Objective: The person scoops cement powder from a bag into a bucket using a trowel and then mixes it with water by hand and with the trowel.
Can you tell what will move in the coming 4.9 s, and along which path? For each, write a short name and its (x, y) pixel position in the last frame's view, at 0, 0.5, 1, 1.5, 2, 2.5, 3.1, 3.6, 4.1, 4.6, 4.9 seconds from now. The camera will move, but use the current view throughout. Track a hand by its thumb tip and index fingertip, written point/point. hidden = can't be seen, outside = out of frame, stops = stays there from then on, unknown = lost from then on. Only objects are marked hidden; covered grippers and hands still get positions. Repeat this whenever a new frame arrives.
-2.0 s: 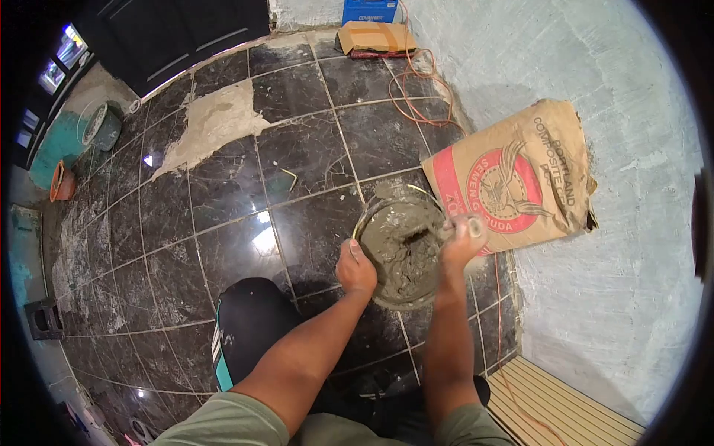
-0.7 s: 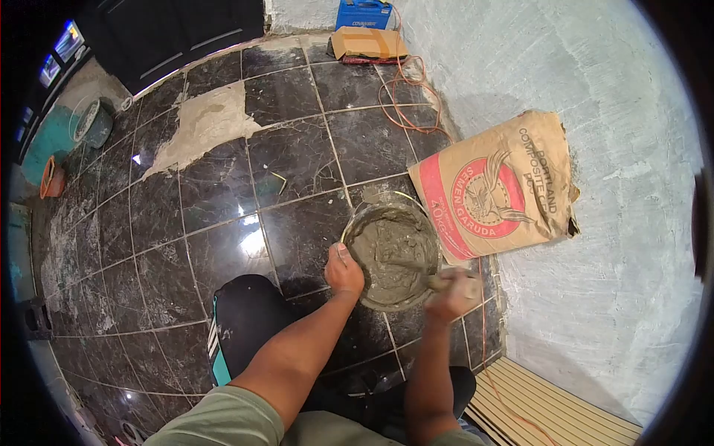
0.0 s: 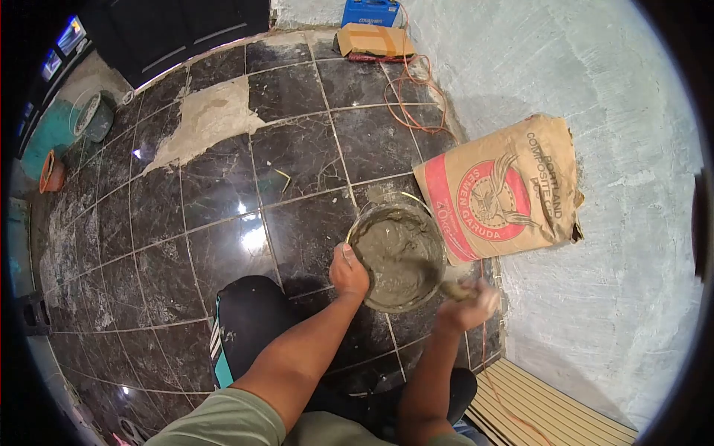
wooden-handled trowel: (441, 284) (432, 264) (432, 297) (414, 269) (442, 238) (450, 254) (441, 267) (423, 274) (409, 255) (415, 264) (417, 254)
left hand: (347, 246)/(345, 245) (346, 244)/(344, 244) (345, 245)/(345, 243) (346, 245)/(347, 244) (353, 246)/(351, 245) (353, 248)/(349, 245) (352, 247)/(350, 245) (353, 247)/(350, 245) (353, 247)/(348, 244) (366, 202)/(362, 201) (348, 219)/(348, 222)
right hand: (475, 283)/(473, 286) (450, 255)/(450, 256) (481, 298)/(470, 299) (444, 252)/(433, 261) (487, 234)/(477, 235) (492, 246)/(485, 249) (473, 257)/(466, 258) (456, 265)/(447, 265) (423, 248)/(418, 250) (416, 270)/(426, 266) (426, 247)/(431, 246)

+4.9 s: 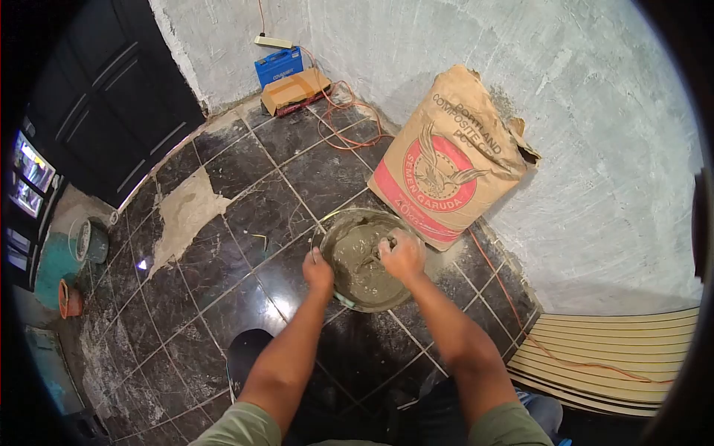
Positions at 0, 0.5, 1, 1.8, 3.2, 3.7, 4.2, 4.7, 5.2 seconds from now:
wooden-handled trowel: (378, 252) (381, 245) (369, 267) (379, 257) (388, 269) (387, 261) (385, 291) (374, 314) (389, 324)
bucket of wet cement: (367, 260) (380, 267) (375, 266) (384, 276) (354, 266) (358, 266) (353, 274) (353, 277) (357, 280)
left hand: (316, 249)/(319, 252) (395, 241)/(375, 224) (370, 244)/(365, 253) (369, 226)/(377, 239) (320, 223)/(322, 232) (326, 225)/(324, 238) (326, 227)/(326, 241) (327, 229)/(325, 241) (325, 234)/(320, 246)
right hand: (382, 242)/(389, 239) (419, 227)/(416, 229) (415, 248)/(421, 240) (389, 269)/(388, 247) (388, 269)/(416, 260) (395, 257)/(399, 255) (379, 293)/(405, 288) (373, 314)/(386, 329) (394, 323)/(390, 328)

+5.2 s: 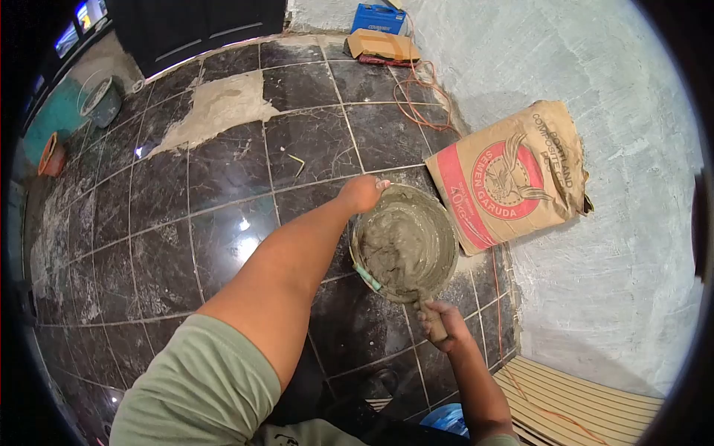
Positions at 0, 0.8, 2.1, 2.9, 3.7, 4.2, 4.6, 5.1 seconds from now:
wooden-handled trowel: (422, 302) (453, 254) (408, 252) (431, 261) (446, 253) (416, 201) (415, 253) (421, 219)
right hand: (428, 302)/(420, 306) (478, 250)/(494, 247) (430, 241)/(422, 246) (473, 243)/(459, 248) (496, 247)/(481, 253) (458, 186)/(442, 195) (452, 247)/(439, 252) (456, 213)/(445, 217)

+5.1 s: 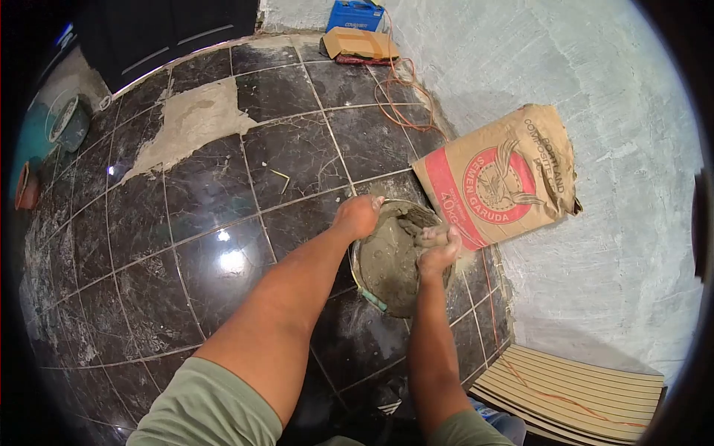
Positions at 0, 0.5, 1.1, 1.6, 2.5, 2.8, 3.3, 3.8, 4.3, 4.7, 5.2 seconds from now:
wooden-handled trowel: (421, 236) (466, 278) (399, 260) (462, 241) (404, 265) (418, 275) (426, 259) (457, 260) (476, 255) (435, 283) (456, 237)
bucket of wet cement: (400, 258) (403, 258) (401, 257) (403, 258) (401, 257) (400, 260) (396, 258) (414, 270) stops
left hand: (380, 198)/(370, 207) (381, 197)/(371, 206) (381, 199)/(372, 206) (381, 198)/(372, 207) (381, 198)/(371, 208) (378, 200)/(371, 209) (379, 202)/(369, 207) (482, 270)/(463, 254) (494, 235)/(486, 238) (448, 260)/(442, 267) (471, 214)/(467, 219)
right hand: (456, 229)/(445, 233) (523, 270)/(507, 275) (414, 267)/(405, 272) (508, 233)/(492, 236) (423, 258)/(409, 266) (440, 258)/(430, 270) (459, 241)/(445, 242) (470, 261)/(469, 253) (472, 296)/(468, 294) (475, 291)/(470, 291) (477, 302)/(472, 302)

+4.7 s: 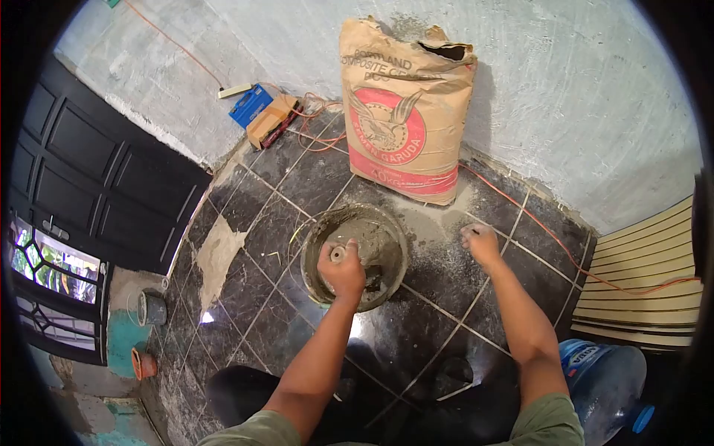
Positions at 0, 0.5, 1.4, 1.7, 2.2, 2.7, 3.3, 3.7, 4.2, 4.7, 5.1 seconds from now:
wooden-handled trowel: (351, 265) (332, 219) (331, 261) (335, 225) (331, 261) (342, 253) (323, 235) (330, 251) (345, 247) (338, 256) (318, 245)
left hand: (349, 239)/(346, 248) (329, 190)/(325, 198) (312, 224)/(308, 229) (336, 199)/(333, 204) (318, 237)/(315, 244) (346, 239)/(343, 243) (317, 198)/(313, 206) (336, 244)/(333, 253) (329, 208)/(324, 213) (342, 235)/(337, 241) (299, 223)/(307, 230)
right hand: (463, 229)/(462, 233) (467, 241)/(467, 243) (448, 249)/(450, 250) (449, 250)/(451, 250) (448, 259)/(450, 261) (447, 258)/(450, 257) (445, 260)/(449, 262) (445, 266)/(448, 267) (443, 263)/(447, 261) (426, 253)/(428, 250) (313, 246)/(321, 232)

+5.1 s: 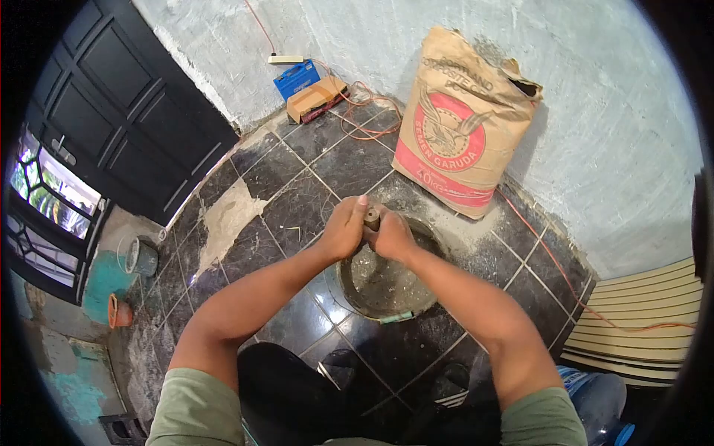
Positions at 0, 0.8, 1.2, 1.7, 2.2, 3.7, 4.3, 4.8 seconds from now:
wooden-handled trowel: (371, 226) (400, 238) (379, 218) (332, 221) (382, 224) (380, 244) (388, 248) (359, 226)
bucket of wet cement: (389, 268) (390, 255) (385, 249) stops
left hand: (365, 199)/(364, 209) (333, 214)/(344, 226) (327, 217)/(337, 223) (324, 220)/(339, 224) (327, 222)/(337, 227) (335, 226)/(339, 232) stops
right hand: (365, 226)/(373, 215) (424, 211)/(426, 214) (383, 181)/(386, 184) (327, 225)/(334, 221) (403, 207)/(404, 209) (391, 217)/(391, 225) (406, 231)/(406, 232) (372, 208)/(375, 211)

